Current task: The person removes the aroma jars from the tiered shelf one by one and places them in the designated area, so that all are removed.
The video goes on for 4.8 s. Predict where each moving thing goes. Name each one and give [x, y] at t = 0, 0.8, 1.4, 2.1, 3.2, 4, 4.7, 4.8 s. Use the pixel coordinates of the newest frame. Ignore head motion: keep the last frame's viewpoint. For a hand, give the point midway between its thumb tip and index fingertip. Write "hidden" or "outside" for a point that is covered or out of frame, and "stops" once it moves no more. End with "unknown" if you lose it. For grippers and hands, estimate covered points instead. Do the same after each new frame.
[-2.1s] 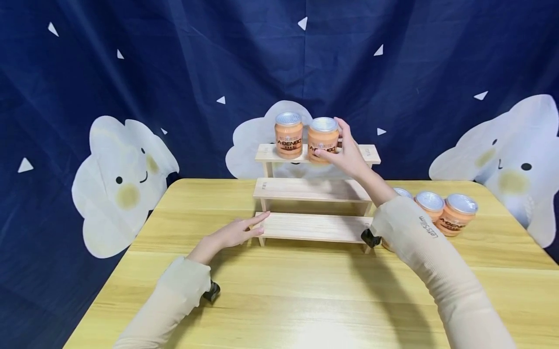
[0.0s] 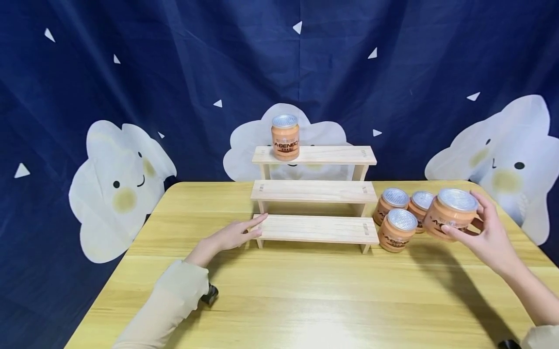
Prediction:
orange aroma jar with silver top: [450, 214] [436, 232] [432, 235] stops
right hand: [458, 210] [440, 227] [436, 231] [436, 232] [462, 211] [397, 182] [327, 164] [319, 161]

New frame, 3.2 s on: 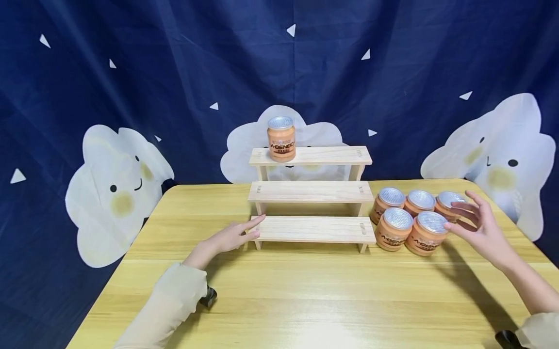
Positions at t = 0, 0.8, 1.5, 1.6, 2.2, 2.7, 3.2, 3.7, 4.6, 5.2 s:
orange aroma jar with silver top: [281, 140] [281, 140] [281, 140] [281, 140] [281, 140] [281, 139] [282, 139] [291, 143] [357, 164] [412, 176]
right hand: [457, 208] [392, 181] [323, 165] [315, 162] [292, 138] [283, 131] [280, 130] [289, 135] [360, 158] [417, 171]

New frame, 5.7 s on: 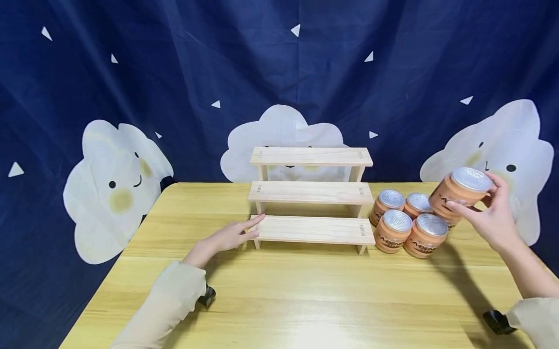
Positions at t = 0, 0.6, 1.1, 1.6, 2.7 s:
orange aroma jar with silver top: [459, 193] [477, 211] [471, 226] [462, 237] [460, 240]
right hand: [470, 187] [490, 210] [478, 221] [468, 233] [466, 236]

